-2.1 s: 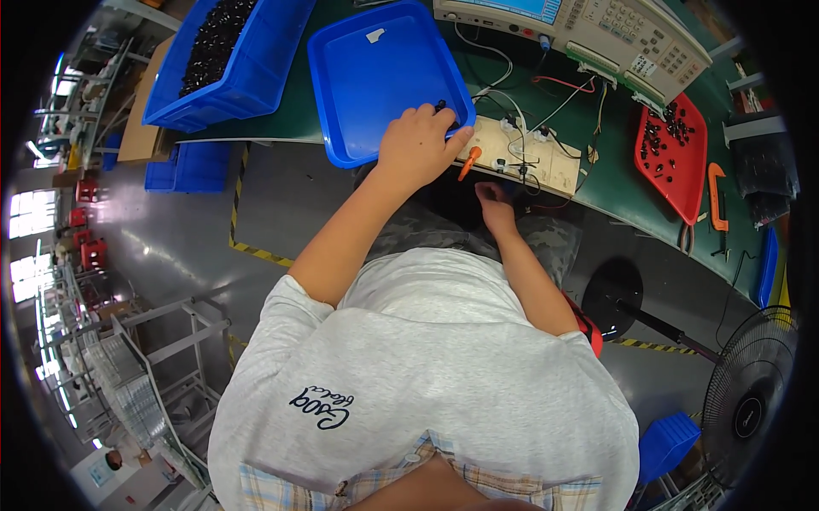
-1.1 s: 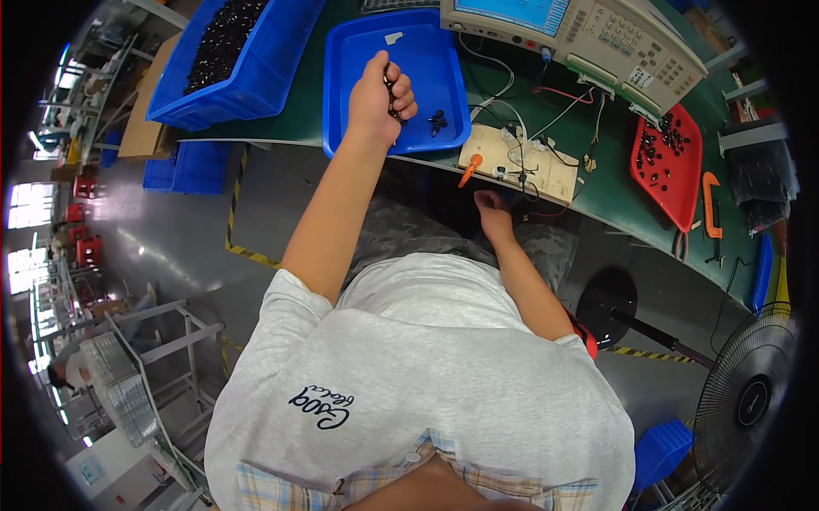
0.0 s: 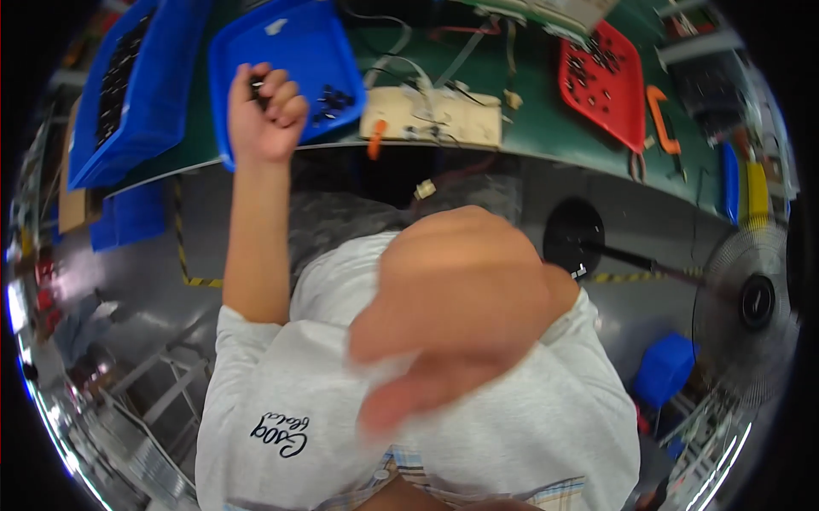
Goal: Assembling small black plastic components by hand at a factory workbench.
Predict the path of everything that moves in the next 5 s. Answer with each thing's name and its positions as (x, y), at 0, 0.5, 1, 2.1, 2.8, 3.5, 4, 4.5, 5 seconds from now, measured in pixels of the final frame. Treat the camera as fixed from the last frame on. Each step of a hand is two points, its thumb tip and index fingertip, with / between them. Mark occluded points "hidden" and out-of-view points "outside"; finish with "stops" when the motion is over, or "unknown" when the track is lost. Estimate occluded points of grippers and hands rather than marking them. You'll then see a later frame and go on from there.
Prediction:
handful of small black components: (260, 92) (323, 164) (371, 209) (377, 208) (371, 206) (374, 204) (370, 208) stops
test plug on thin red and black wire: (425, 189) (425, 189) (417, 193) (414, 178) (420, 168) (419, 167) (413, 185) (397, 191) (399, 182)
left hand: (247, 67)/(261, 75) (304, 136)/(340, 130) (356, 168)/(378, 207) (381, 173)/(389, 197) (374, 174)/(389, 167) (377, 174)/(390, 172) (368, 169)/(384, 180) (379, 174)/(388, 186) (386, 174)/(399, 182)
right hand: (362, 358)/(371, 346) (340, 465)/(326, 391) (386, 197)/(378, 180) (411, 172)/(395, 166) (422, 149)/(410, 154) (423, 151)/(409, 155) (415, 179)/(406, 163) (399, 190)/(385, 166) (406, 178)/(391, 168)

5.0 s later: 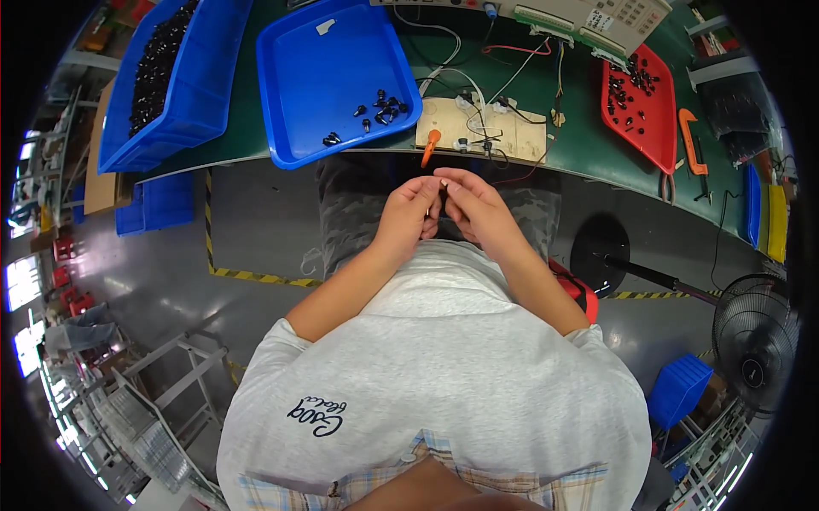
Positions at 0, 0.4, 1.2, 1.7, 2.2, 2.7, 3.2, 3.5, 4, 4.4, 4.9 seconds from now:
test plug on thin red and black wire: (445, 190) (463, 179) (466, 179) (465, 178) (462, 203) (443, 201) (454, 186) (461, 176) stops
left hand: (433, 181)/(445, 190) (424, 190)/(432, 181) (430, 188)/(442, 191) (426, 184)/(434, 190) (409, 172)/(428, 184) (423, 178)/(436, 190) (437, 186)/(444, 197) (419, 176)/(437, 183) (422, 180)/(428, 178) (411, 172)/(430, 193) (413, 174)/(425, 198)
right hand: (453, 187)/(438, 176) (466, 162)/(450, 162) (470, 159)/(454, 162) (471, 158)/(454, 160) (458, 185)/(448, 172) (440, 198)/(433, 170) (444, 196)/(432, 184) (463, 162)/(449, 160) (471, 160)/(456, 161) stops

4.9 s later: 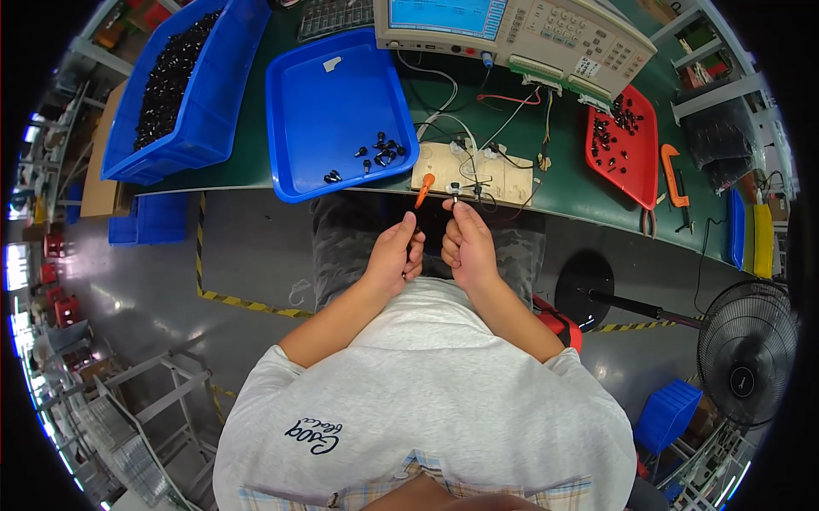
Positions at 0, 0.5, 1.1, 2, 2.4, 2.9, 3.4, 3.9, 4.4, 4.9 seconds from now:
test plug on thin red and black wire: (456, 215) (448, 242) (443, 255) (456, 216) (456, 219) (455, 238) (437, 249) (444, 253) (457, 223) (457, 218)
left hand: (407, 213)/(417, 237) (410, 213)/(415, 237) (424, 227)/(423, 240) (400, 216)/(413, 231) (414, 222)/(425, 227) (405, 211)/(423, 226) (412, 217)/(431, 229) (419, 221)/(435, 233) (425, 226)/(441, 226) (417, 231)/(425, 219)
right hand: (462, 206)/(447, 207) (448, 231)/(431, 217) (439, 244)/(419, 224) (462, 200)/(447, 202) (462, 201)/(447, 202) (453, 222)/(447, 210) (436, 237)/(421, 214) (438, 239)/(417, 222) (459, 208)/(442, 207) (461, 200)/(446, 201)

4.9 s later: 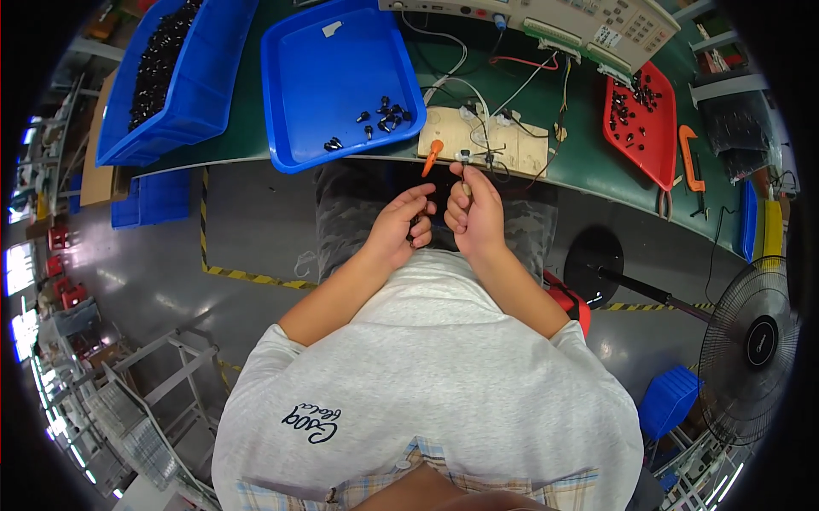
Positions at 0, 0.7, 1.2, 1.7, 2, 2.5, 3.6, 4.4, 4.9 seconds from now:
test plug on thin red and black wire: (466, 188) (466, 187) (473, 199) (441, 212) (441, 218) (471, 188) (465, 185) (443, 228) (436, 221)
left hand: (424, 201)/(432, 189) (421, 193)/(429, 193) (412, 188)/(426, 188) (416, 188)/(431, 206) (425, 196)/(433, 211) (423, 204)/(434, 197) (411, 193)/(416, 190) (409, 185)/(423, 200) (422, 191)/(426, 204)
right hand: (470, 170)/(454, 170) (471, 169)/(454, 169) (471, 182)/(469, 172) (442, 208)/(430, 177) (436, 220)/(426, 187) (473, 175)/(457, 169) (471, 173)/(454, 168) (437, 212)/(423, 189) (434, 214)/(420, 192)

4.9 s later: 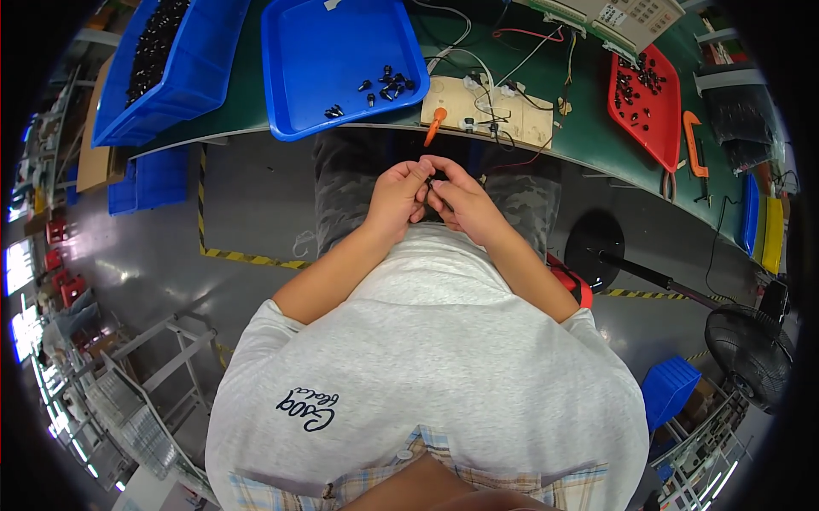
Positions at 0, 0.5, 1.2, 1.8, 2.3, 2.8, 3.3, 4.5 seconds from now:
test plug on thin red and black wire: (439, 192) (461, 161) (470, 157) (471, 155) (460, 185) (448, 187) (450, 185) (469, 158)
left hand: (425, 161)/(429, 175) (420, 156)/(438, 167) (420, 168)/(427, 169) (416, 166)/(426, 169) (426, 168)/(434, 169) (422, 160)/(438, 178) (434, 168)/(447, 185) (402, 171)/(406, 174)
right hand: (437, 185)/(422, 163) (463, 152)/(447, 150) (476, 140)/(459, 139) (475, 144)/(459, 144) (458, 169)/(445, 157) (448, 174)/(429, 155) (446, 181)/(432, 162) (474, 140)/(458, 142)

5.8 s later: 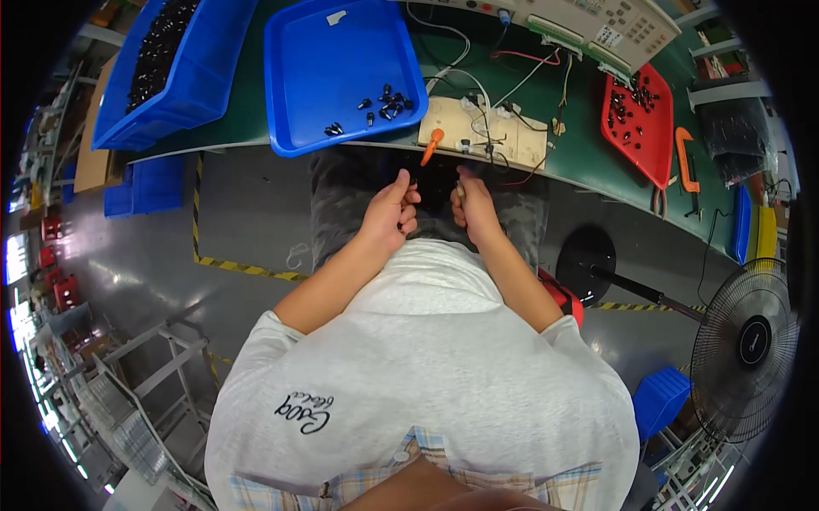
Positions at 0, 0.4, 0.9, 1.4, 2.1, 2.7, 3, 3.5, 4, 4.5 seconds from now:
test plug on thin red and black wire: (461, 189) (449, 209) (452, 216) (466, 180) (464, 177) hidden hidden hidden (451, 202) (440, 202)
left hand: (403, 174)/(413, 191) (423, 185)/(426, 195) (428, 192)/(433, 193) (412, 177)/(427, 186) (398, 177)/(425, 188) (385, 180)/(406, 187) (393, 186)/(412, 193) (405, 183)/(419, 192) (421, 184)/(425, 194) (424, 189)/(432, 194)
right hand: (462, 175)/(452, 170) (445, 194)/(428, 172) (445, 201)/(425, 185) (469, 163)/(454, 163) (471, 162)/(457, 163) (430, 208)/(436, 182) (411, 238)/(410, 229) (411, 233)/(410, 219) (437, 199)/(435, 182) (439, 205)/(424, 180)

